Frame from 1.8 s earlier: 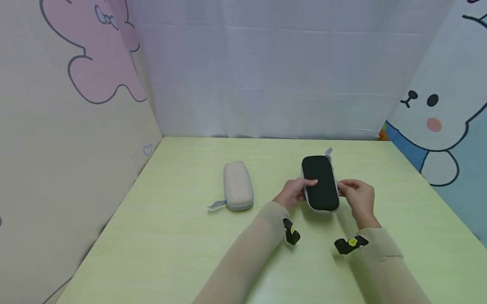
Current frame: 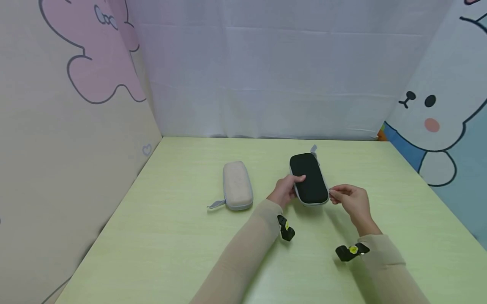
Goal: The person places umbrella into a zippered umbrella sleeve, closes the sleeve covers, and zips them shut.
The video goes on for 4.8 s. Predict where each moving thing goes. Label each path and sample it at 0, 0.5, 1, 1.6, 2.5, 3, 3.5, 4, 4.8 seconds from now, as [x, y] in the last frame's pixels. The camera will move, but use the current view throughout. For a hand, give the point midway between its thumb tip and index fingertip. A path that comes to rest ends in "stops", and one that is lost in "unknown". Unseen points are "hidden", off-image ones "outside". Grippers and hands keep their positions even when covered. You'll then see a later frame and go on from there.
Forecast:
black zippered umbrella case: [309, 179] [307, 177] [306, 176] [304, 175] [300, 174] stops
left hand: [304, 177] [300, 176] [299, 175] [295, 175] [292, 174] [291, 174] [297, 174] [298, 174] [294, 172]

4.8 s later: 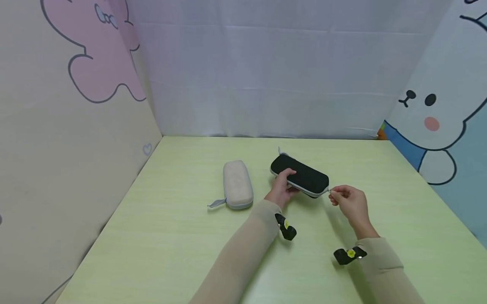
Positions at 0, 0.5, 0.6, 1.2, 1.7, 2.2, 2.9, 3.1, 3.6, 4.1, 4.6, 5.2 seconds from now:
black zippered umbrella case: [300, 175] [304, 178] [306, 178] [305, 178] [304, 177] [309, 181] [308, 179] [307, 179] [309, 179] [314, 192] [312, 198] [311, 199]
left hand: [294, 171] [285, 167] [285, 167] [283, 171] [282, 170] [288, 174] [285, 174] [284, 174] [289, 175] [293, 200] [300, 196] [297, 195]
right hand: [330, 191] [337, 191] [339, 190] [337, 191] [335, 191] [343, 191] [339, 190] [338, 191] [342, 187] [348, 184] [343, 182] [337, 184]

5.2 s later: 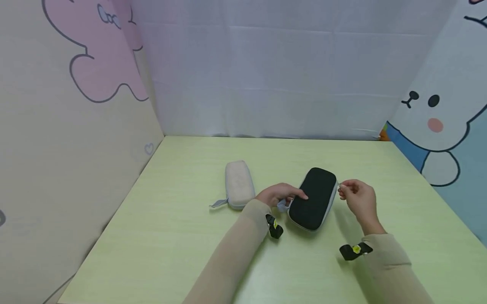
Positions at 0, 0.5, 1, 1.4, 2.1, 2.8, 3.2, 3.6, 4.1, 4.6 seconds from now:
black zippered umbrella case: [313, 199] [312, 197] [314, 195] [312, 194] [312, 193] [310, 188] [309, 188] [308, 185] [307, 182] [304, 180]
left hand: [299, 196] [298, 195] [304, 195] [306, 194] [305, 193] [304, 190] [301, 188] [299, 186] [299, 183] [296, 181]
right hand: [339, 185] [338, 184] [337, 187] [335, 187] [334, 188] [332, 188] [329, 190] [328, 191] stops

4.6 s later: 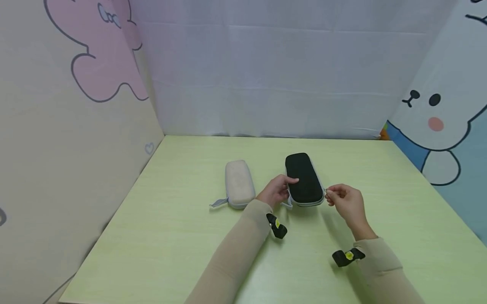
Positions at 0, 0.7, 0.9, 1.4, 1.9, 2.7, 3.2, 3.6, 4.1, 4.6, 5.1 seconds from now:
black zippered umbrella case: [304, 179] [300, 176] [300, 176] [299, 176] [299, 178] [297, 176] stops

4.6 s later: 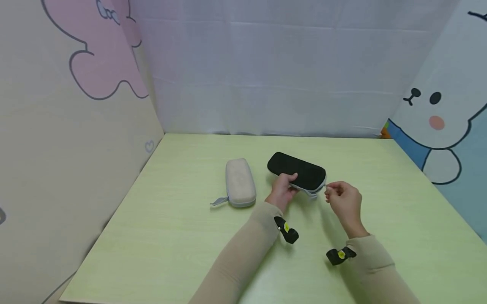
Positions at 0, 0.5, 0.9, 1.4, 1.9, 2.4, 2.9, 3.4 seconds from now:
black zippered umbrella case: [297, 172] [297, 172] [298, 171] [297, 170] [296, 171] [299, 171] [306, 171] [314, 181]
left hand: [295, 173] [295, 173] [296, 172] [295, 170] [294, 170] [296, 172] [303, 172] [308, 181]

